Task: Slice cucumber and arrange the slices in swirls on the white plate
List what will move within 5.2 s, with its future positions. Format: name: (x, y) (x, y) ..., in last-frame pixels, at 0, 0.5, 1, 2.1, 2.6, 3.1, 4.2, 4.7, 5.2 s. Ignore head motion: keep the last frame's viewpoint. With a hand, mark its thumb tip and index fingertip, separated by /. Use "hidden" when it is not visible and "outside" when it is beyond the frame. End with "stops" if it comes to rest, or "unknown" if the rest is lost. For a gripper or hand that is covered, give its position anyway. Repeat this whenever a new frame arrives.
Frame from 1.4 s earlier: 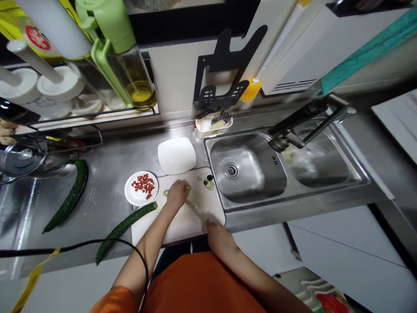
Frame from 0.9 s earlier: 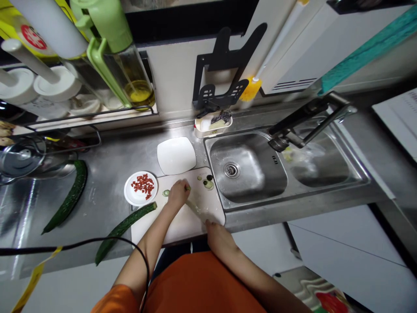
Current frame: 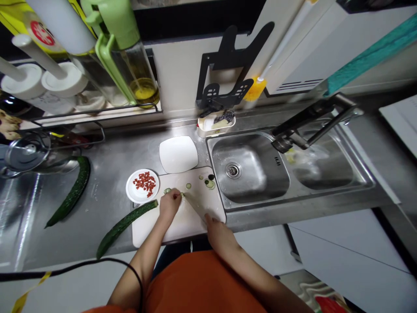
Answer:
thin cucumber slice: (182, 194) (182, 194) (182, 194) (169, 191) stops
left hand: (179, 196)/(181, 196) (178, 196)/(180, 197) (179, 195)/(180, 197) (168, 192)/(168, 195) (177, 190)/(177, 189) (187, 187)/(188, 185) (185, 190)/(186, 190) (181, 193)/(183, 194) (182, 193)/(184, 193)

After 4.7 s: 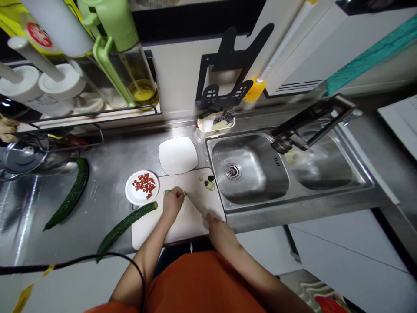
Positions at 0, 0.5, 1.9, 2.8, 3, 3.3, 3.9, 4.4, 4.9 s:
kitchen knife with black handle: (201, 210) (200, 208) (200, 212) (213, 200) (212, 198) (211, 195) (211, 199) stops
thin cucumber slice: (185, 193) (185, 193) (169, 192) (169, 192) hidden hidden hidden hidden hidden
left hand: (181, 195)/(183, 196) (182, 195)/(183, 194) (168, 192)/(168, 193) (169, 194)/(170, 186) (170, 194)/(172, 186) (168, 193)/(169, 188) (167, 182)/(163, 175) (166, 168)/(162, 170) (166, 172)/(163, 172)
right hand: (218, 227)/(208, 219) (215, 223)/(206, 218) (220, 229)/(209, 222) (218, 218)/(214, 204) (215, 215)/(213, 202) (217, 214)/(211, 201) (207, 192)/(207, 182) (197, 161)/(197, 160) (202, 168)/(201, 166)

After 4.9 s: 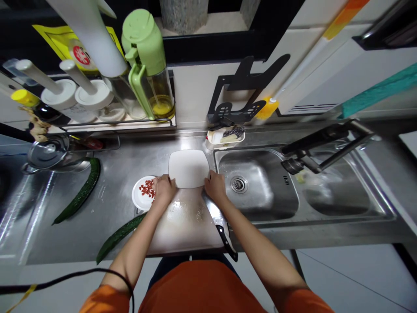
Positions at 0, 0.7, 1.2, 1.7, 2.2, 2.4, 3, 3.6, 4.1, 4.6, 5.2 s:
white rounded square plate: (189, 169) (192, 211) (191, 213) stops
thin cucumber slice: hidden (167, 201) (167, 201) (167, 201) (168, 200) (168, 200) (183, 205) (190, 208) (191, 206) (192, 195) (192, 192)
left hand: (173, 180)/(170, 179) (173, 224)/(172, 219) (173, 224)/(172, 218) (166, 210)/(165, 204) (166, 203)/(166, 199) (166, 203)/(166, 201) (183, 209)/(180, 208) (187, 204)/(187, 208) (190, 204)/(188, 202) (188, 195)/(192, 192) (190, 193)/(191, 191)
right hand: (209, 179)/(208, 177) (215, 227)/(213, 217) (211, 228)/(214, 220) (212, 227)/(214, 218) (212, 228)/(214, 217) (212, 227)/(214, 217) (201, 214)/(198, 208) (194, 207)/(191, 208) (195, 207)/(192, 206) (196, 198)/(193, 199) (196, 195)/(193, 196)

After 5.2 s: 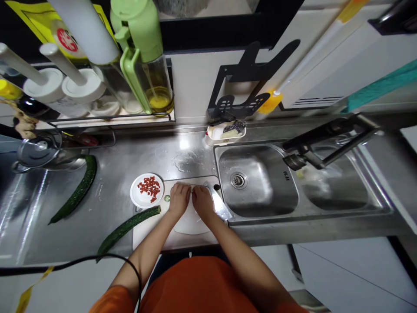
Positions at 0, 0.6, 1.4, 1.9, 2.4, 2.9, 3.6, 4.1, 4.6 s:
thin cucumber slice: (167, 198) (167, 198) (167, 198) (167, 198) (167, 199) (168, 199) (172, 203) (185, 205) (189, 206)
left hand: (189, 190)/(191, 188) (189, 191)/(190, 189) (189, 190)/(189, 189) (164, 197)/(165, 193) (165, 203)/(167, 197) (165, 202)/(165, 199) (169, 207)/(169, 207) (185, 207)/(181, 207) unknown
right hand: (196, 192)/(193, 193) (195, 199)/(191, 192) (196, 202)/(190, 195) (201, 211)/(195, 205) (200, 215)/(194, 211) (199, 215)/(193, 212) (192, 211)/(187, 208) (189, 206)/(187, 206) (191, 206)/(190, 207)

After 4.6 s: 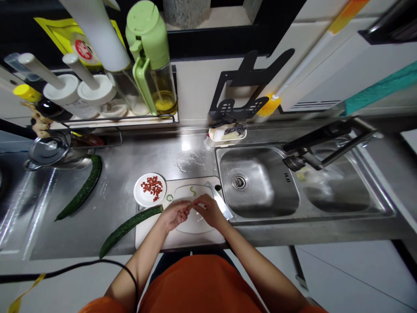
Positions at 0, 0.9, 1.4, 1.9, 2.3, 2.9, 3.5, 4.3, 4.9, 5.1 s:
thin cucumber slice: (169, 197) (169, 197) (169, 197) (169, 197) (169, 197) (170, 198) (170, 198) (175, 201) (192, 209) (193, 209)
thin cucumber slice: (191, 204) (193, 191) stops
right hand: (193, 205)/(192, 205) (196, 191)/(196, 194) (197, 187)/(196, 191) (196, 188)/(196, 189) (196, 189)/(196, 190) (199, 194)/(198, 196) (200, 214)/(199, 218) (196, 214)/(194, 217) (195, 208)/(194, 207) (196, 209)/(195, 209)

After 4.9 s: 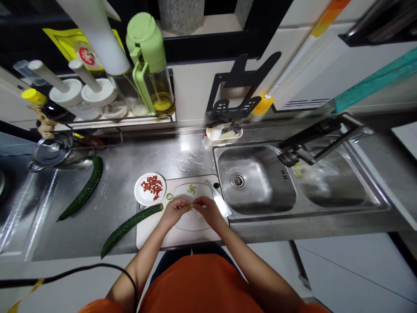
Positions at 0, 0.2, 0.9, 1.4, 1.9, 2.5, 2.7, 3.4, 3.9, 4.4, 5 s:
thin cucumber slice: (192, 205) (192, 206) (196, 208) (204, 204) (205, 203) stops
left hand: (192, 206)/(190, 205) (191, 205)/(191, 205) (195, 206)/(194, 203) (201, 207)/(203, 207) (202, 205)/(204, 204) (205, 207)/(208, 206) (206, 207)/(208, 207) (207, 205)/(208, 206) (178, 200)/(180, 194) (168, 200)/(168, 194) (167, 199)/(168, 197)
right hand: (194, 205)/(193, 204) (195, 205)/(195, 206) (201, 209)/(198, 210) (210, 203)/(208, 206) (208, 202)/(208, 204) (214, 214)/(210, 204) (214, 214)/(210, 203) (215, 213)/(211, 202) (210, 213)/(208, 205) (202, 218)/(199, 213) (201, 219)/(198, 215)

